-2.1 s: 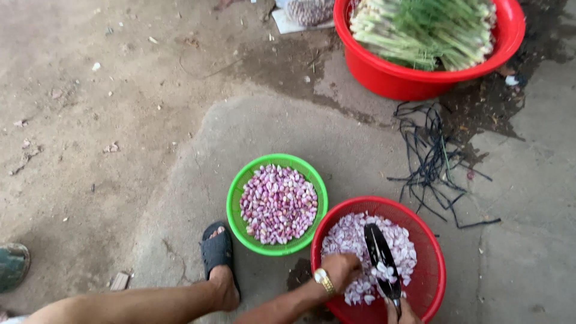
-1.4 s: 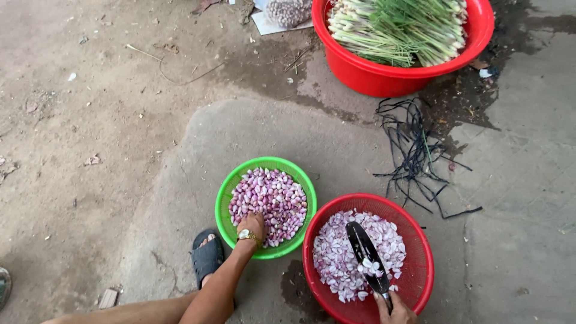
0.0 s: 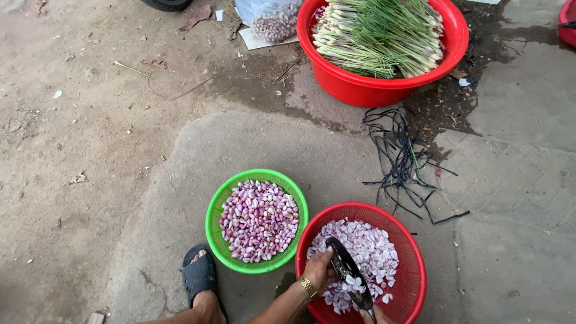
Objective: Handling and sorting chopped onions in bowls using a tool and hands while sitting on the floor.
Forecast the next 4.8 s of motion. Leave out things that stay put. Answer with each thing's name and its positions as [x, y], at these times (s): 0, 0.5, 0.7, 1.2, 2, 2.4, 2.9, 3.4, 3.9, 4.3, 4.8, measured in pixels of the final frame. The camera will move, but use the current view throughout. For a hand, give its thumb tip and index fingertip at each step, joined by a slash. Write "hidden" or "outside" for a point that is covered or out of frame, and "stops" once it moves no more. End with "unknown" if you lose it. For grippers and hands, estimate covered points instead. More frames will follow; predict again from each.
black slotted slicing knife: [350, 274] [354, 273] [352, 277] [350, 284] [355, 286] [349, 291] [356, 285] [345, 295] [353, 289] [349, 297] [366, 283]
left hand: [331, 249]/[330, 254] [347, 265]/[350, 263] [342, 264]/[344, 258] [338, 268]/[339, 269] [250, 236]/[247, 236] [281, 238]/[288, 236] [343, 281]/[350, 292] [332, 268]/[337, 269] [343, 286]/[348, 290] [335, 280]/[339, 277] [343, 295]/[345, 289]
right hand: [368, 307]/[371, 297] [366, 312]/[370, 301] [365, 317]/[366, 308] outside/[368, 323] outside outside outside outside outside outside outside

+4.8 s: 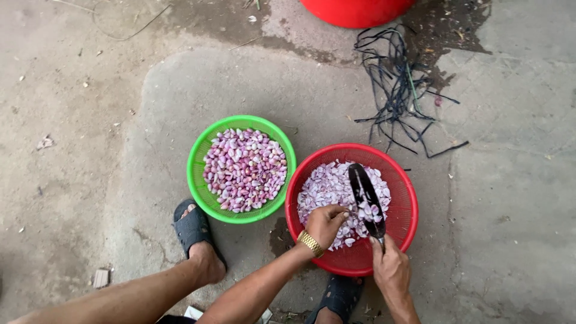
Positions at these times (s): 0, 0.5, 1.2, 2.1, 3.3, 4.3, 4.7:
black slotted slicing knife: [367, 202] [362, 207] [355, 214] [346, 217] [364, 208] [351, 210] [346, 216]
left hand: [344, 216]/[346, 210] [248, 179]/[247, 180] [319, 190]/[324, 193] [336, 201]/[342, 201] [256, 184]/[255, 183] [332, 208]/[339, 214] [325, 199]/[335, 208]
right hand: [375, 242]/[375, 243] [371, 243]/[377, 247] [368, 253]/[369, 248] [358, 255]/[363, 250] [369, 247]/[371, 248] [364, 245]/[367, 235] [361, 251]/[365, 247]

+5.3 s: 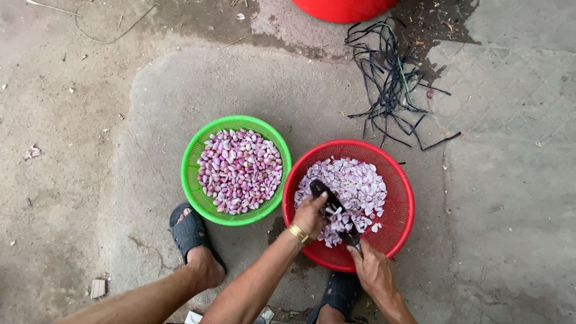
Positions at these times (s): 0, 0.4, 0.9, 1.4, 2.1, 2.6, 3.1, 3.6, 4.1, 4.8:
black slotted slicing knife: [336, 213] [344, 207] [340, 211] [343, 207] [341, 208] [341, 209] [343, 204] [338, 212] [338, 212] [352, 202]
left hand: [324, 195]/[328, 192] [329, 202]/[335, 206] [327, 196]/[325, 200] [258, 186]/[256, 183] [287, 175]/[291, 184] [320, 194]/[325, 201] [339, 210]/[339, 211] [325, 198]/[330, 192] [328, 197]/[330, 197] [337, 217]/[339, 210]
right hand: [352, 248]/[358, 249] [355, 243]/[361, 243] [355, 247]/[360, 247] [356, 244]/[362, 246] [355, 244]/[362, 241] [357, 243]/[360, 243] [355, 240]/[360, 239] [353, 248]/[358, 243] [354, 249]/[360, 244] [363, 239]/[365, 239]

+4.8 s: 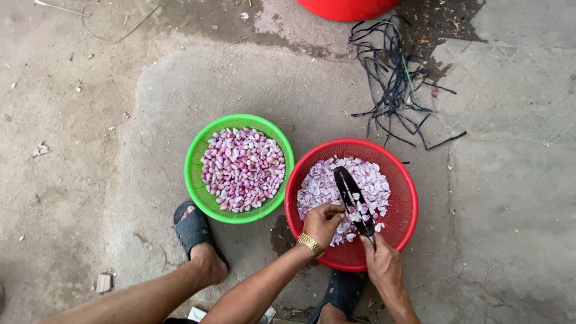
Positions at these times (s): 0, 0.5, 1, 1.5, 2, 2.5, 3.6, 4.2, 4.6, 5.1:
black slotted slicing knife: [355, 202] [355, 196] [359, 187] [363, 191] [357, 186] [346, 173] [334, 205] [331, 206] [333, 202] [337, 200]
left hand: [340, 218]/[342, 211] [237, 184]/[237, 187] [255, 170]/[249, 170] [306, 194]/[310, 188] [321, 182]/[324, 179] [325, 178]/[335, 178] [320, 193]/[325, 191] [320, 188]/[323, 192] [318, 190]/[323, 195] [251, 176]/[252, 174]
right hand: [365, 240]/[368, 240] [366, 232]/[372, 233] [371, 225]/[377, 225] [375, 225]/[381, 221] [370, 222]/[376, 215] [357, 209]/[363, 203] [348, 241]/[353, 237] [346, 241]/[353, 234] [348, 237]/[357, 235] [351, 234]/[356, 233]

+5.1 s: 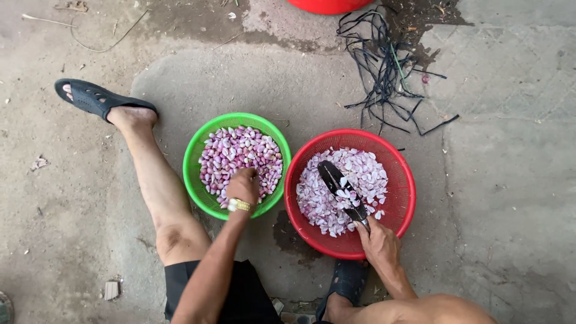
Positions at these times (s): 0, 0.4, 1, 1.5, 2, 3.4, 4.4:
handful of peeled shallots: hidden hidden [282, 172] [317, 188] [315, 185] [331, 199] hidden
left hand: [254, 175]/[256, 173] [249, 181]/[248, 178] [276, 168]/[282, 162] [317, 189]/[319, 180] [315, 184]/[318, 186] [329, 201]/[334, 202] [325, 209]/[329, 200]
right hand: [360, 226]/[364, 225] [357, 225]/[364, 226] [351, 225]/[354, 217] [353, 229]/[355, 218] [360, 232]/[362, 228] stops

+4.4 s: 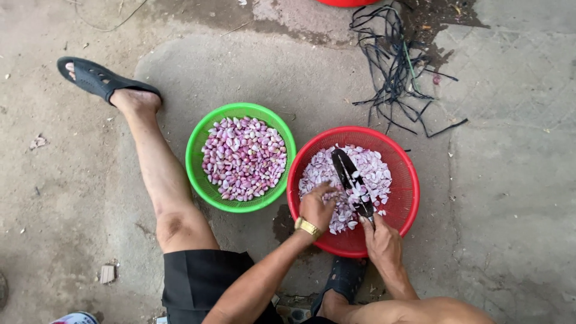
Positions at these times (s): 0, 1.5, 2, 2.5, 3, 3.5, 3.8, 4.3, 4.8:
black slotted slicing knife: [353, 184] [339, 196] [348, 188] [341, 193] [348, 190] stops
handful of peeled shallots: hidden hidden hidden hidden hidden hidden hidden [305, 171] [329, 185]
left hand: [331, 201]/[336, 192] [320, 174]/[326, 180] [330, 187]/[337, 192] [328, 185]/[332, 193] [273, 177]/[273, 171] [277, 182]/[274, 180] [279, 184]/[275, 186] [305, 170]/[311, 168] [328, 184]/[331, 183]
right hand: [365, 222]/[367, 222] [356, 231]/[363, 228] [361, 223]/[366, 223] [357, 229]/[366, 222] [360, 224]/[367, 226] stops

